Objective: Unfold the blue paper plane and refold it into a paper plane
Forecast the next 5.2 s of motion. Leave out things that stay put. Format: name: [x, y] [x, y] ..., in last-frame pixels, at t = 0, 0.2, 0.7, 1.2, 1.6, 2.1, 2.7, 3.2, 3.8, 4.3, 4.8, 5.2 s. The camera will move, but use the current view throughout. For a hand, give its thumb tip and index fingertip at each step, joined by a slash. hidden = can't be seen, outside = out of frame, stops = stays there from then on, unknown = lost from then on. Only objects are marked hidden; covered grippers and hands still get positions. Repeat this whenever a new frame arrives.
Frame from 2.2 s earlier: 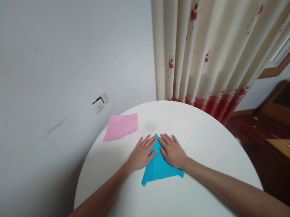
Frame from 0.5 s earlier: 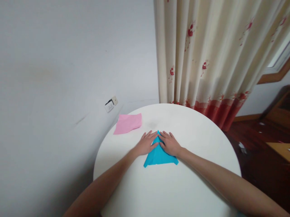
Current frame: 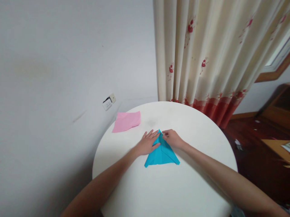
blue paper plane: [161, 152] [161, 153] [162, 156] [161, 155] [161, 158] [159, 158] [162, 160] [165, 163] [164, 161] [162, 152] [160, 158] [164, 159]
left hand: [160, 144]/[161, 134] [160, 145]/[162, 135] [161, 146]/[162, 136] [160, 138]/[157, 141] [159, 136]/[156, 143] [159, 133]/[159, 141] [157, 132]/[159, 133] [160, 137]/[161, 140] [159, 135]/[159, 139] [155, 131]/[156, 135] [162, 139]/[160, 144] [160, 136]/[159, 140]
right hand: [163, 137]/[160, 136] [164, 132]/[162, 132] [162, 139]/[164, 140] [160, 139]/[162, 139] [158, 140]/[162, 141] [157, 140]/[161, 140] [155, 146]/[162, 148] [155, 142]/[157, 146] [155, 147]/[157, 149] [154, 149]/[158, 151] [156, 144]/[160, 148] [157, 147]/[161, 149]

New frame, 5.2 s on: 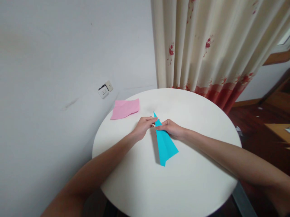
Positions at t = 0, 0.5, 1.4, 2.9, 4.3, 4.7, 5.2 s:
blue paper plane: [164, 143] [166, 146] [165, 145] [159, 129] [158, 133] [157, 138] [159, 141]
left hand: [159, 119]/[158, 123] [150, 111]/[153, 115] [154, 116]/[155, 117] [157, 117]/[152, 125] [159, 119]/[156, 125] [161, 124]/[157, 130] [163, 128]/[157, 133]
right hand: [156, 130]/[161, 133] [156, 132]/[160, 135] [154, 132]/[156, 135] [154, 136]/[158, 133] [158, 121]/[162, 126] [159, 119]/[162, 123] [160, 119]/[162, 123]

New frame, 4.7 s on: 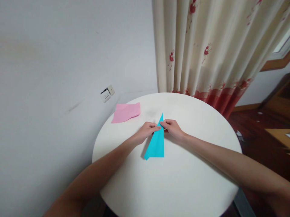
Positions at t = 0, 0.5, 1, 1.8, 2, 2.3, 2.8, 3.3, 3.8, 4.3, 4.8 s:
blue paper plane: [157, 142] [159, 145] [160, 146] [161, 147] [160, 149] [161, 147] [162, 144] [165, 134] [171, 125] [172, 125] [166, 151]
left hand: [161, 128]/[157, 133] [163, 131]/[157, 136] [164, 132]/[158, 137] [164, 132]/[159, 138] [165, 134]/[158, 140] [164, 132]/[157, 138] [163, 129]/[159, 136] [164, 131]/[159, 138] [164, 132]/[162, 139] [158, 123]/[155, 137] [161, 124]/[163, 128]
right hand: [159, 123]/[162, 127] [160, 122]/[162, 127] [160, 122]/[162, 126] [161, 121]/[162, 124] [163, 118]/[165, 121] [167, 113]/[167, 117] [158, 125]/[161, 128] [164, 117]/[167, 120] [173, 109]/[174, 111] [173, 109]/[174, 111] [156, 128]/[160, 133]

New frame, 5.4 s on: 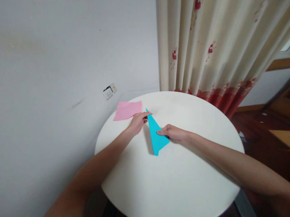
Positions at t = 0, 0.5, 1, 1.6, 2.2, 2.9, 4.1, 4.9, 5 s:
blue paper plane: [156, 135] [154, 133] [163, 148] [155, 134] [150, 127] [163, 141] [160, 144] stops
left hand: [151, 113]/[152, 114] [148, 111]/[149, 112] [162, 121]/[161, 127] [150, 112]/[151, 114] [143, 108]/[143, 109] [160, 117]/[164, 122] [162, 120]/[160, 124] [159, 117]/[159, 119] [158, 115]/[158, 118]
right hand: [156, 133]/[161, 139] [165, 134]/[168, 139] [157, 125]/[163, 132] [157, 130]/[167, 135] [163, 128]/[169, 134] [159, 121]/[165, 128] [156, 126]/[163, 132] [156, 132]/[161, 136] [156, 133]/[161, 137]

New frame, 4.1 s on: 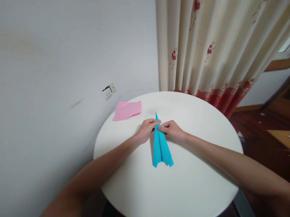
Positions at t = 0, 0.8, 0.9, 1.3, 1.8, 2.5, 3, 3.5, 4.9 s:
blue paper plane: [160, 145] [159, 145] [160, 147] [160, 149] [161, 142] [158, 132] [147, 120] [161, 139] [163, 142]
left hand: [162, 121]/[160, 125] [159, 118]/[159, 120] [157, 116]/[158, 119] [150, 111]/[154, 115] [162, 122]/[163, 125] [155, 116]/[154, 121] [141, 107]/[140, 110] [160, 120]/[160, 124] [159, 119]/[160, 122]
right hand: [156, 128]/[163, 134] [156, 133]/[161, 137] [155, 134]/[161, 138] [155, 136]/[161, 139] [157, 130]/[161, 135] [157, 134]/[159, 137] [158, 137]/[164, 140] [159, 125]/[161, 132] [157, 126]/[161, 132]

